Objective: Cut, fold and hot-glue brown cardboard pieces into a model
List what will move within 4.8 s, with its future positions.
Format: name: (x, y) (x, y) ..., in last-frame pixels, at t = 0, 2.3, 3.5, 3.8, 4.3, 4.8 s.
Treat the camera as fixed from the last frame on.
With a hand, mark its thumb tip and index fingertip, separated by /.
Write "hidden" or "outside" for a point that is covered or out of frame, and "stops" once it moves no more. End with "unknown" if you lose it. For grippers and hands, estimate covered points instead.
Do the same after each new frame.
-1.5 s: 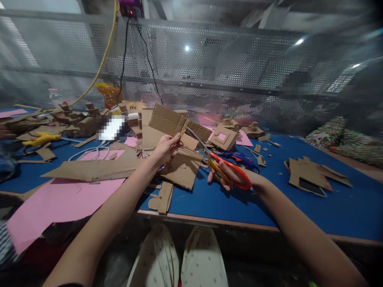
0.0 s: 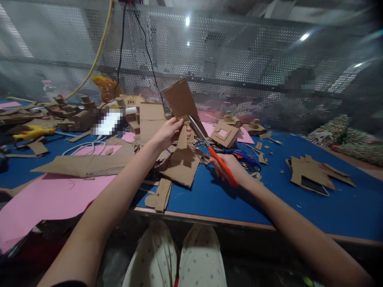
small cardboard strip: (183, 137) (189, 136) (192, 134) (190, 139) (189, 139) (198, 131)
creased cardboard panel: (182, 102) (209, 109) (196, 147) stops
left hand: (187, 119)/(187, 119) (187, 125)/(184, 104) (187, 123)/(185, 122) (190, 125)/(188, 123) (190, 125)/(190, 123) (190, 126)/(185, 125)
right hand: (206, 161)/(214, 167) (217, 160)/(212, 169) (211, 158)/(212, 158) (210, 159)/(212, 163) (209, 159)/(213, 165) unknown

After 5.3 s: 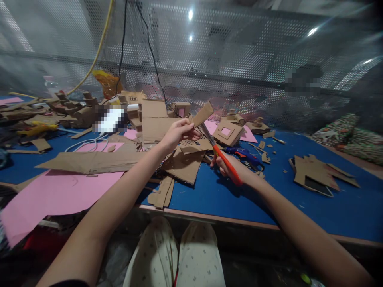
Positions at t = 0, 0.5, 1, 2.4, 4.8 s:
red and yellow scissors: (220, 155) (222, 158) (222, 158) (224, 159) (284, 140)
small cardboard strip: (202, 115) (205, 125) (207, 124) (210, 130) (189, 126)
left hand: (197, 123)/(192, 127) (198, 122)/(193, 129) (197, 123)/(195, 128) (200, 125)/(201, 131) (181, 126)/(181, 129)
right hand: (212, 158)/(213, 164) (214, 158)/(215, 167) (216, 159)/(215, 168) (217, 158)/(216, 169) (277, 144)/(290, 149)

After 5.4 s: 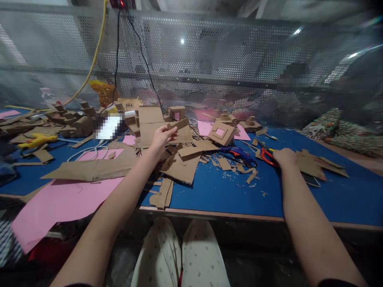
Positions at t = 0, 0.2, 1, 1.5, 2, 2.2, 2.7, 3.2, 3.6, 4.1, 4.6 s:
small cardboard strip: (178, 125) (180, 127) (196, 139) (199, 142) (198, 140) (195, 143) (195, 144) (193, 146) (186, 164) (189, 145) (200, 134)
left hand: (178, 128)/(174, 130) (181, 129)/(174, 132) (196, 146)/(188, 142) (199, 152)/(197, 148) (195, 144)/(195, 144) (193, 140)/(191, 144) (191, 144)/(186, 145) (183, 134)/(182, 137) (181, 140)/(180, 138) (181, 141)/(182, 140) (186, 144)/(187, 143)
right hand: (276, 154)/(280, 152) (280, 146)/(280, 145) (204, 143)/(208, 145) (206, 143)/(204, 141) (205, 143)/(204, 143) (202, 146)/(200, 145) (200, 147)/(200, 148) (201, 149)/(199, 149) (192, 162)/(188, 163) (194, 154)/(191, 153) (204, 140)/(204, 143)

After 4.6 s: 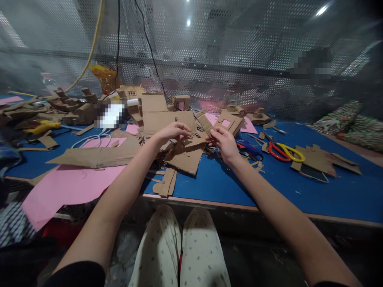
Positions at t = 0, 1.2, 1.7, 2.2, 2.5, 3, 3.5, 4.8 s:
small cardboard strip: (205, 124) (198, 139) (202, 135) (202, 139) (206, 140) (205, 138) (204, 132) (204, 133)
creased cardboard panel: (196, 142) (195, 149) (195, 130) (201, 131) (199, 131) (195, 130) (195, 128) hidden
wide corrugated cardboard sheet: (185, 159) (185, 159) (187, 154) (192, 154) (194, 153) (197, 154) (193, 161) (193, 161)
left hand: (190, 134)/(191, 133) (184, 146)/(185, 141) (182, 142)/(193, 123) (188, 142)/(193, 127) (182, 141)/(187, 129) (187, 142)/(190, 133) (188, 132)/(193, 124) (200, 135)/(198, 138)
right hand: (210, 130)/(210, 133) (207, 138)/(206, 139) (210, 135)/(209, 138) (211, 139)/(212, 142) (216, 139)/(219, 142) (215, 135)/(215, 138) (215, 133)/(213, 133) (212, 131)/(214, 125)

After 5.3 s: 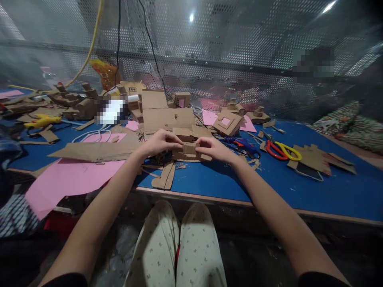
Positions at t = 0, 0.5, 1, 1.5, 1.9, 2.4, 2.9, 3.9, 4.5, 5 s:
small cardboard strip: (189, 149) (188, 150) (187, 150) (187, 151) (186, 150) (186, 150) (184, 147) (180, 149) (184, 146) (184, 148)
left hand: (182, 148)/(182, 147) (181, 154)/(180, 153) (181, 157)/(178, 156) (180, 158)/(178, 157) (180, 158)/(177, 158) (181, 155)/(179, 156) (177, 148)/(174, 147) (175, 149)/(173, 148) (180, 146)/(177, 146) (181, 147)/(178, 147)
right hand: (196, 151)/(197, 150) (197, 157)/(197, 157) (197, 158)/(197, 158) (197, 159)/(196, 158) (197, 159)/(197, 159) (196, 155)/(196, 156) (194, 154)/(196, 153) (193, 160)/(196, 163) (191, 162)/(189, 162) (182, 163)/(186, 163)

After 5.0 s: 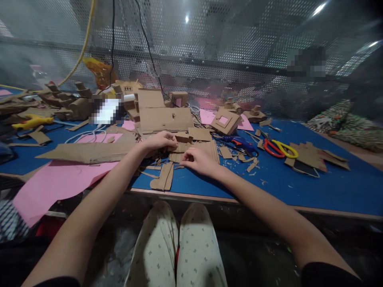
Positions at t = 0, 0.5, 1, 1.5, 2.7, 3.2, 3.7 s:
smartphone: (306, 169) (306, 169) (306, 169) (306, 169) (299, 158) (319, 159) (352, 161)
left hand: (179, 146)/(175, 146) (178, 147)/(175, 147) (179, 148)/(175, 148) (179, 148)/(175, 148) (181, 148)/(176, 147) (181, 147)/(176, 147) (178, 138)/(175, 137)
right hand: (180, 163)/(184, 163) (186, 162)/(190, 164) (186, 165)/(189, 165) (190, 158)/(192, 161) (286, 157)/(308, 156) unknown

